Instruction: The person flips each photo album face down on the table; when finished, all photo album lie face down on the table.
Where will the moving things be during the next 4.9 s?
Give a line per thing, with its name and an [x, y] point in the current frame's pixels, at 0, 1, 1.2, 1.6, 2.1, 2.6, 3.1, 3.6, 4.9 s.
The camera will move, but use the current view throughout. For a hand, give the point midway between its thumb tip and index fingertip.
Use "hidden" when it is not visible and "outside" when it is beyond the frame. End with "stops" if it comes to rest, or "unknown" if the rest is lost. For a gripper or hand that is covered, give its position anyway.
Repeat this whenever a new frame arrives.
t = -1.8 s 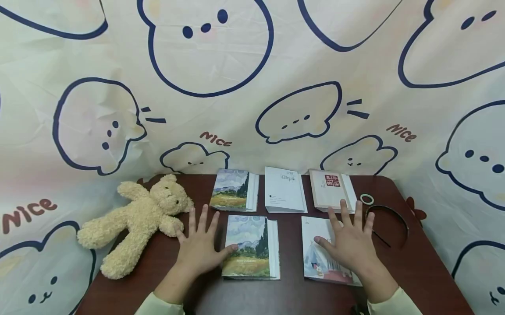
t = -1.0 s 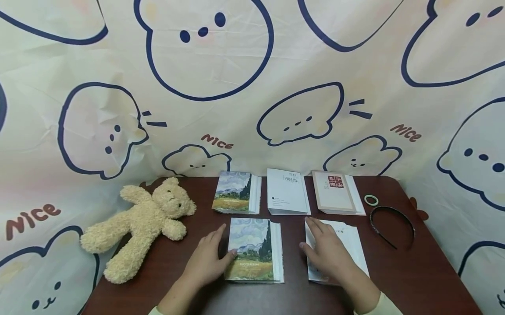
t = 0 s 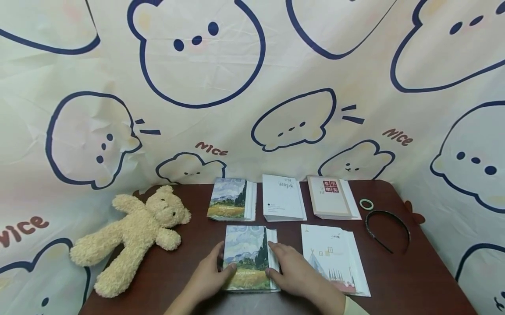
landscape painting photo album: [249, 258] [247, 256] [245, 254] [243, 253] [241, 252] [239, 251] [234, 252] [234, 251] [251, 250]
left hand: [226, 252] [223, 250] [223, 248] [218, 244] [218, 243] [218, 242] [218, 238] [221, 239] [236, 243]
right hand: [262, 256] [253, 261] [252, 261] [249, 260] [245, 260] [240, 259] [235, 261] [234, 259] [252, 240]

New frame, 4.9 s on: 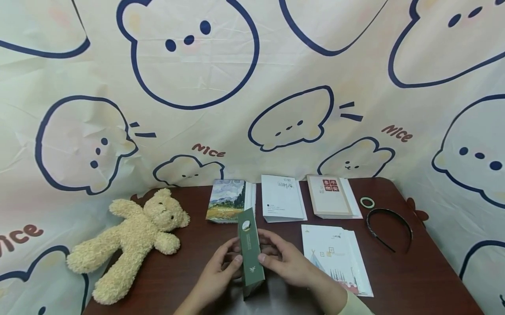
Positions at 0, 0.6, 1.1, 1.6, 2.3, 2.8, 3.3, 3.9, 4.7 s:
landscape painting photo album: [250, 253] [258, 254] [262, 255] [263, 256] [257, 257] [251, 257] [246, 258] [244, 258] [241, 259]
left hand: [235, 246] [244, 254] [248, 260] [247, 261] [241, 262] [237, 262] [230, 262] [228, 260] [241, 254]
right hand: [252, 243] [263, 242] [273, 242] [277, 246] [272, 251] [266, 254] [260, 257] [259, 259] [267, 255]

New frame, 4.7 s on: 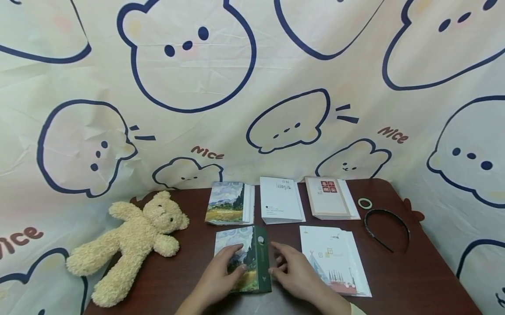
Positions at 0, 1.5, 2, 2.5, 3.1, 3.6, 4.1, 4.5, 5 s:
white pastel illustrated photo album: [334, 261] [334, 261] [334, 261] [334, 261] [333, 260] [332, 260] [324, 260] [320, 259] [315, 258]
left hand: [240, 255] [279, 260] [291, 264] [301, 267] [304, 268] [303, 266] [296, 266] [292, 264] [289, 263]
right hand: [266, 256] [310, 246] [324, 248] [337, 250] [338, 253] [336, 255] [329, 256] [325, 256] [320, 255]

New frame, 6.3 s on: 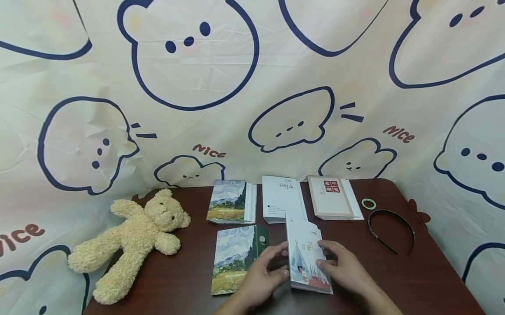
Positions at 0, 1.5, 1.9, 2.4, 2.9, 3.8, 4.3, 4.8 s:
white pastel illustrated photo album: [307, 255] [289, 250] [289, 249] [288, 251] [289, 252] [302, 253] [307, 254] [311, 256]
left hand: [284, 258] [279, 250] [278, 250] [278, 251] [280, 257] [290, 264] [293, 267] [295, 268]
right hand: [312, 252] [291, 249] [285, 252] [290, 244] [295, 241] [312, 239] [322, 241] [329, 246]

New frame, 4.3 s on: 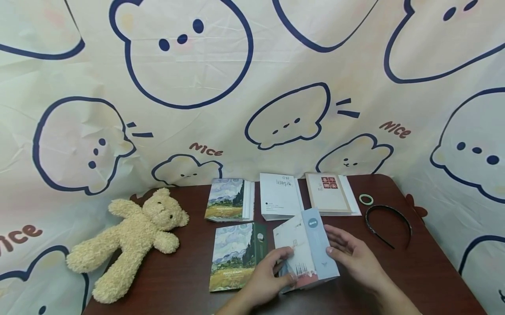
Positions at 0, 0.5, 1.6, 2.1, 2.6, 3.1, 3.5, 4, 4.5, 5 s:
left hand: [290, 263] [292, 265] [292, 265] [289, 262] [282, 256] [262, 243] [243, 235] [227, 229] [212, 223] [205, 216]
right hand: [319, 237] [326, 242] [323, 253] [321, 255] [314, 247] [297, 237] [281, 233] [261, 230] [242, 224] [232, 216]

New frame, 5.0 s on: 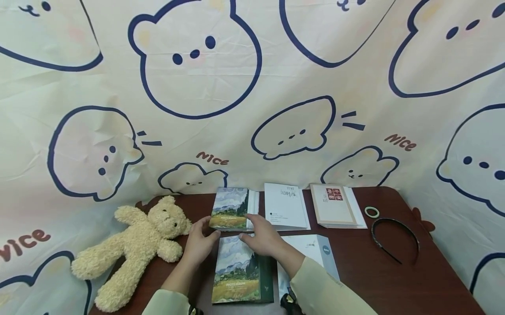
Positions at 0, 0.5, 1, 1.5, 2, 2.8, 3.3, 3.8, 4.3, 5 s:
landscape painting photo album: [234, 209] [233, 209] [233, 209] [229, 210] [225, 208] [223, 205] [221, 204] [218, 202] [219, 202] [225, 202]
left hand: [209, 224] [208, 221] [210, 219] [205, 219] [202, 217] [204, 210] [205, 208] [206, 206] [211, 205] [218, 208]
right hand: [236, 224] [234, 220] [233, 221] [232, 221] [230, 219] [228, 219] [223, 220] [218, 221] [218, 217] [225, 205]

